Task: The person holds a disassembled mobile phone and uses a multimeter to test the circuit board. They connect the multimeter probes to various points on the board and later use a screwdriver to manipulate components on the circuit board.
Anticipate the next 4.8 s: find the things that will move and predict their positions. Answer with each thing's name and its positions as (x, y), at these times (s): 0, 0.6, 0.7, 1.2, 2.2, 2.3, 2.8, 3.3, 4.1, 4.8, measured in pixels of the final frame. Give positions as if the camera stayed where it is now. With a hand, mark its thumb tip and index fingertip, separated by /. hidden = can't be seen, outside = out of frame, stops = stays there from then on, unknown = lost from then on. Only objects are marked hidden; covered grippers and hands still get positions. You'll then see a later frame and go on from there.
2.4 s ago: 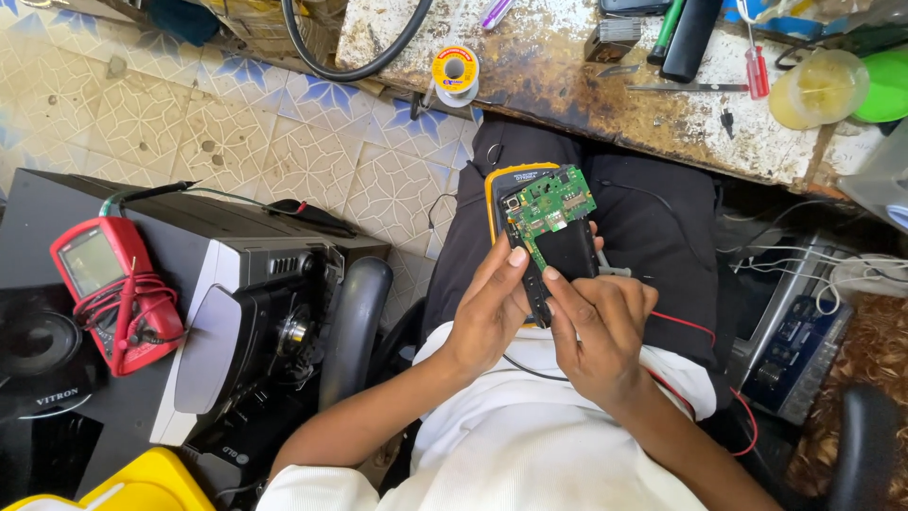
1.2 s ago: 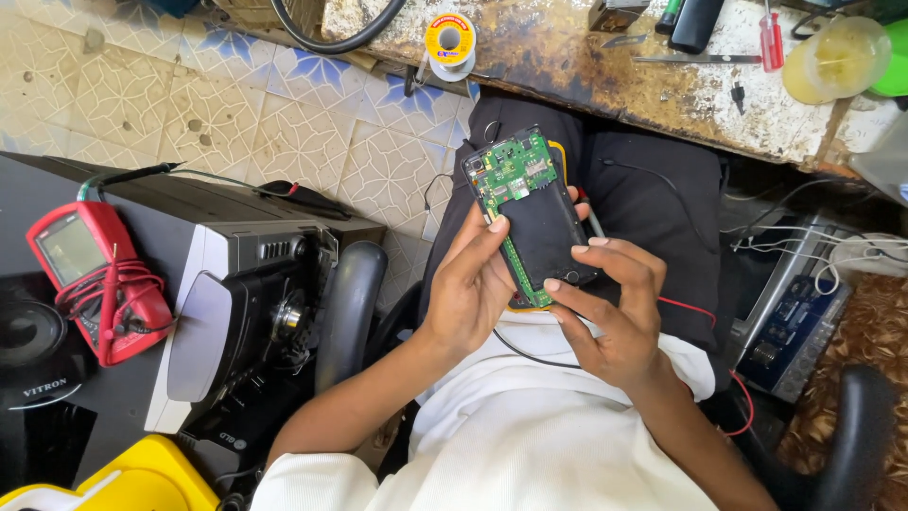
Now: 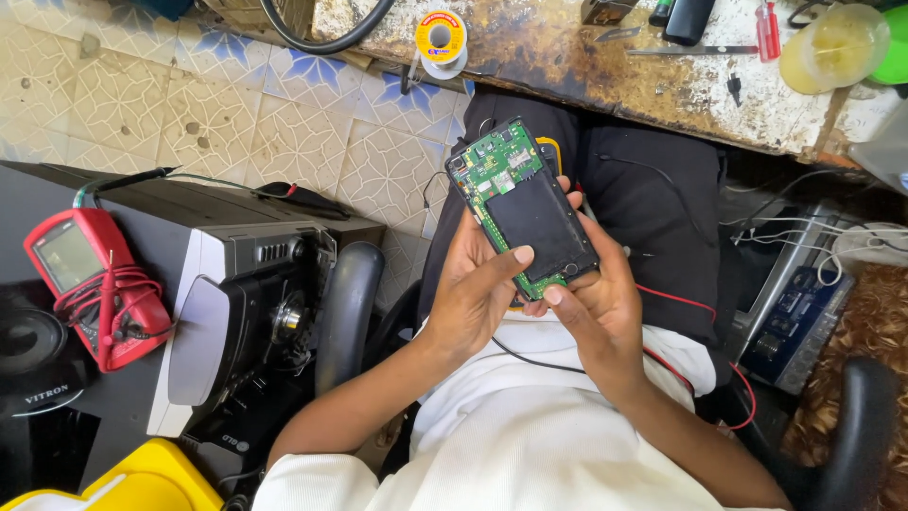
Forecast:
opened phone with green circuit board: (522, 210) (514, 210) (513, 210) (524, 211) (582, 291) (583, 293) (593, 290) (585, 297) (583, 292) (575, 286)
left hand: (539, 252)/(524, 172) (532, 248)/(512, 169) (534, 251)/(512, 172) (543, 257)/(526, 175) (569, 291)/(594, 241) (567, 290)/(599, 242) (568, 295)/(591, 279) (570, 289)/(594, 268) (566, 293)/(579, 296) (566, 280)/(577, 275)
right hand: (553, 294)/(579, 220) (549, 291)/(569, 206) (540, 287)/(567, 200) (545, 292)/(581, 203) (598, 256)/(601, 205) (598, 255)/(599, 228) (601, 279)/(595, 248) (588, 272)/(584, 241) (576, 280)/(575, 270) (572, 266)/(559, 258)

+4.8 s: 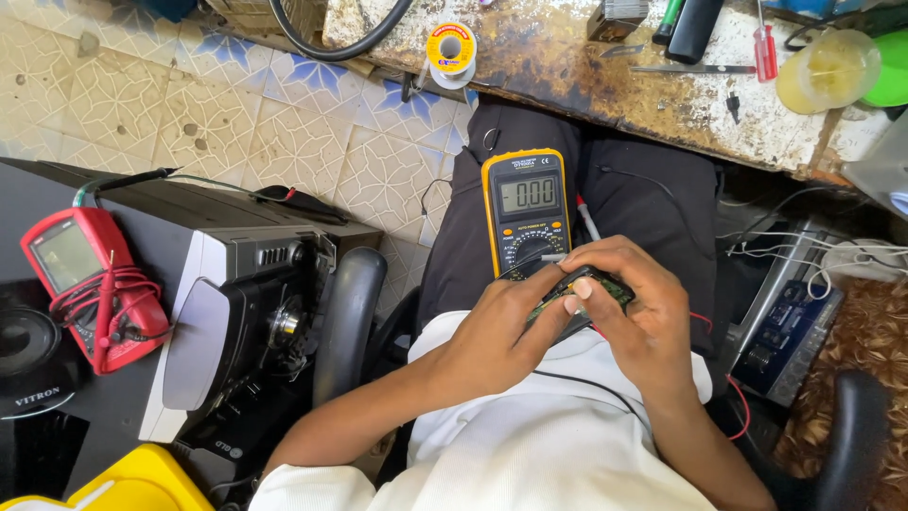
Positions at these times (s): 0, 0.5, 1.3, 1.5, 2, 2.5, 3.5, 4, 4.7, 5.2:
opened phone with green circuit board: (583, 295) (588, 298) (571, 302) (569, 295) (566, 293) (571, 293) (571, 285) (547, 204) (535, 204) (536, 205)
left hand: (575, 289)/(585, 284) (575, 291)/(584, 294) (561, 273)/(585, 254) (551, 265)/(577, 250) (546, 261)/(565, 239) (550, 272)/(577, 234) (552, 281)/(581, 226) (526, 248)/(533, 185) (532, 251)/(528, 193) (526, 248)/(523, 193)
right hand: (580, 276)/(567, 267) (582, 278)/(570, 269) (594, 267)/(584, 226) (604, 267)/(575, 264) (605, 263)/(567, 259) (611, 267)/(589, 228) (629, 248)/(627, 206) (577, 272)/(580, 220) (549, 283)/(563, 204) (542, 283)/(562, 212)

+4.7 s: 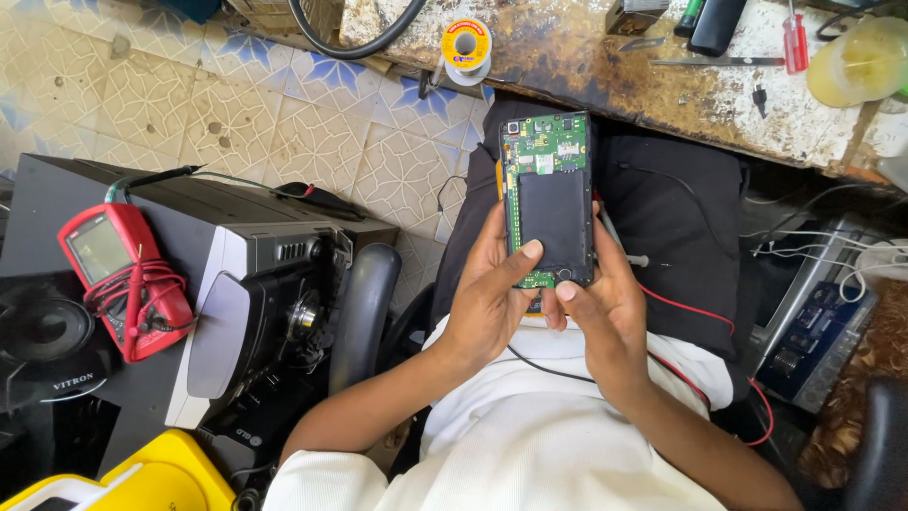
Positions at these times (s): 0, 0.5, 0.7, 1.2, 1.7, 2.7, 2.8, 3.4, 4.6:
opened phone with green circuit board: (548, 202) (549, 202) (550, 200) (605, 190) (606, 204) (596, 189) (588, 183) stops
left hand: (544, 249)/(541, 190) (538, 245)/(536, 190) (538, 247)/(540, 191) (557, 269)/(568, 188) (561, 281)/(568, 198) (533, 274)/(553, 193) (527, 274)/(542, 189) (533, 277)/(551, 190) (538, 278)/(547, 194)
right hand: (561, 282)/(577, 201) (554, 281)/(575, 209) (554, 277)/(573, 207) (598, 276)/(618, 202) (592, 287)/(620, 217) (592, 287)/(611, 218) (590, 285)/(610, 214) (585, 283)/(628, 219) (588, 285)/(622, 226)

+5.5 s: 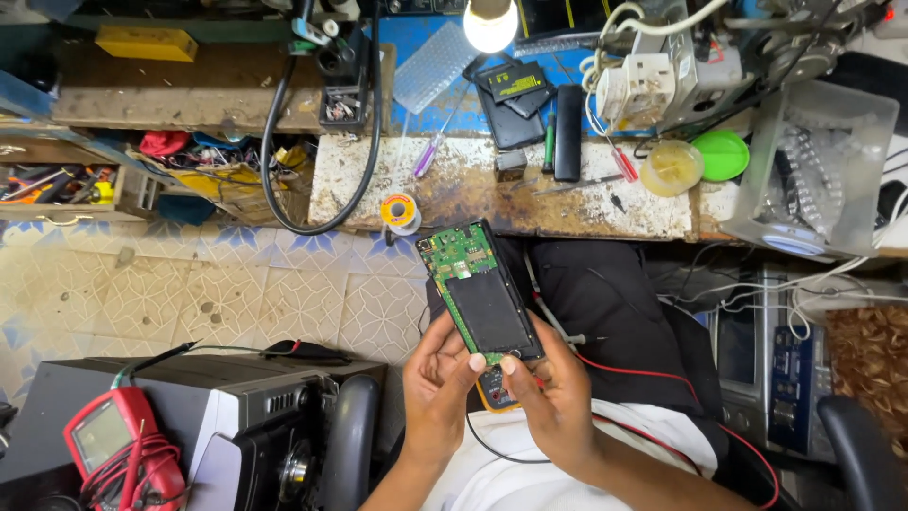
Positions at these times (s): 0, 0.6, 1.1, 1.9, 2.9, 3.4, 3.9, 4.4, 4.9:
opened phone with green circuit board: (480, 294) (485, 289) (480, 302) (482, 335) (507, 364) (490, 325) (409, 338) (418, 340) (417, 342)
metal tweezers: (585, 185) (585, 185) (585, 185) (585, 185) (585, 185) (585, 185) (585, 185) (545, 183) (552, 253)
left hand: (481, 357)/(466, 300) (481, 357)/(468, 300) (456, 348)/(459, 306) (445, 341)/(466, 308) (470, 346)/(487, 349) (461, 455)/(478, 324) (413, 332)/(431, 283) (411, 333)/(447, 292) (382, 340)/(453, 302)
right hand: (509, 360)/(510, 312) (514, 356)/(513, 312) (503, 369)/(496, 334) (506, 340)/(517, 317) (525, 338)/(529, 314) (536, 318)/(520, 306) (553, 225)/(554, 218) (550, 187)/(552, 184) (589, 197)/(606, 190)

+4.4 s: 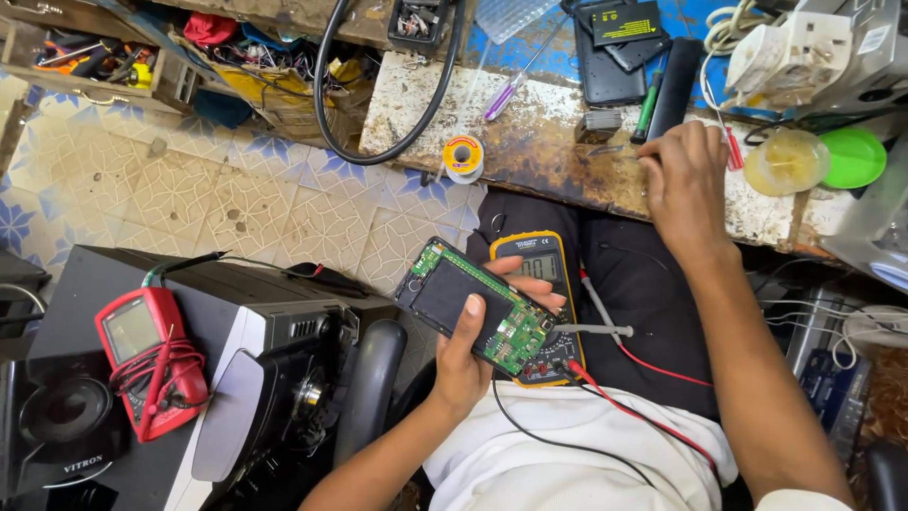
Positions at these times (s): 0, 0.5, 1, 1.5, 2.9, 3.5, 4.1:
opened phone with green circuit board: (475, 307) (475, 310) (472, 315) (472, 325) stops
metal tweezers: (636, 153) (636, 238) (638, 375) (642, 425) (609, 427) (620, 422) (634, 389)
left hand: (472, 300)/(515, 260) (440, 301)/(521, 273) (437, 312)/(515, 277) (437, 326)/(522, 306) (451, 337)/(523, 308) (445, 329)/(527, 302) (435, 333)/(534, 302)
right hand: (641, 159)/(644, 156) (713, 184)/(734, 180) (625, 360)/(608, 339) (602, 411)/(595, 385) (566, 403)/(570, 385) (583, 411)/(589, 378) (611, 385)/(600, 366)

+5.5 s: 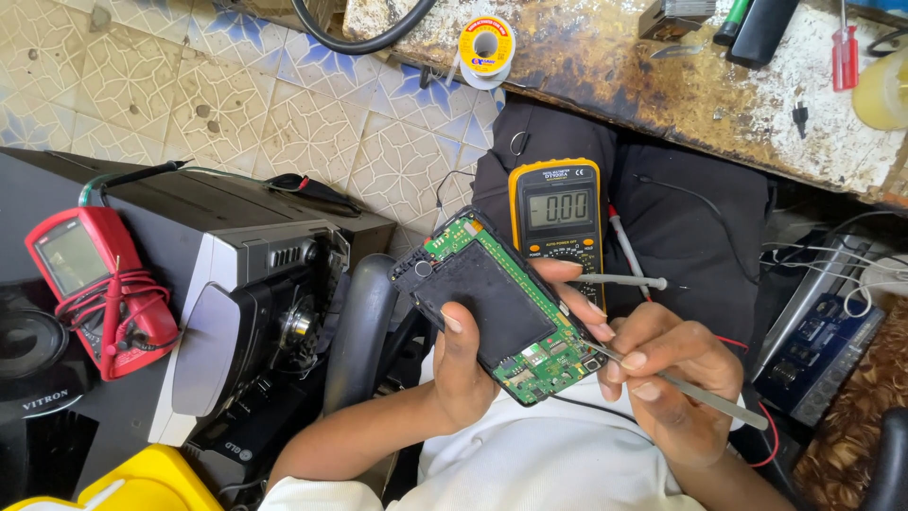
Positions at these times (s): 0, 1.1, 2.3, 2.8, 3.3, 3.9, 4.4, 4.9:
opened phone with green circuit board: (497, 307) (496, 307) (496, 309) (496, 310) (499, 335) stops
right hand: (644, 383)/(634, 370) (643, 380)/(639, 364) (629, 381)/(636, 374) (637, 377)/(635, 366) (632, 373)/(630, 364) (630, 365)/(625, 353) (636, 378)/(628, 366) (633, 389)/(631, 379)

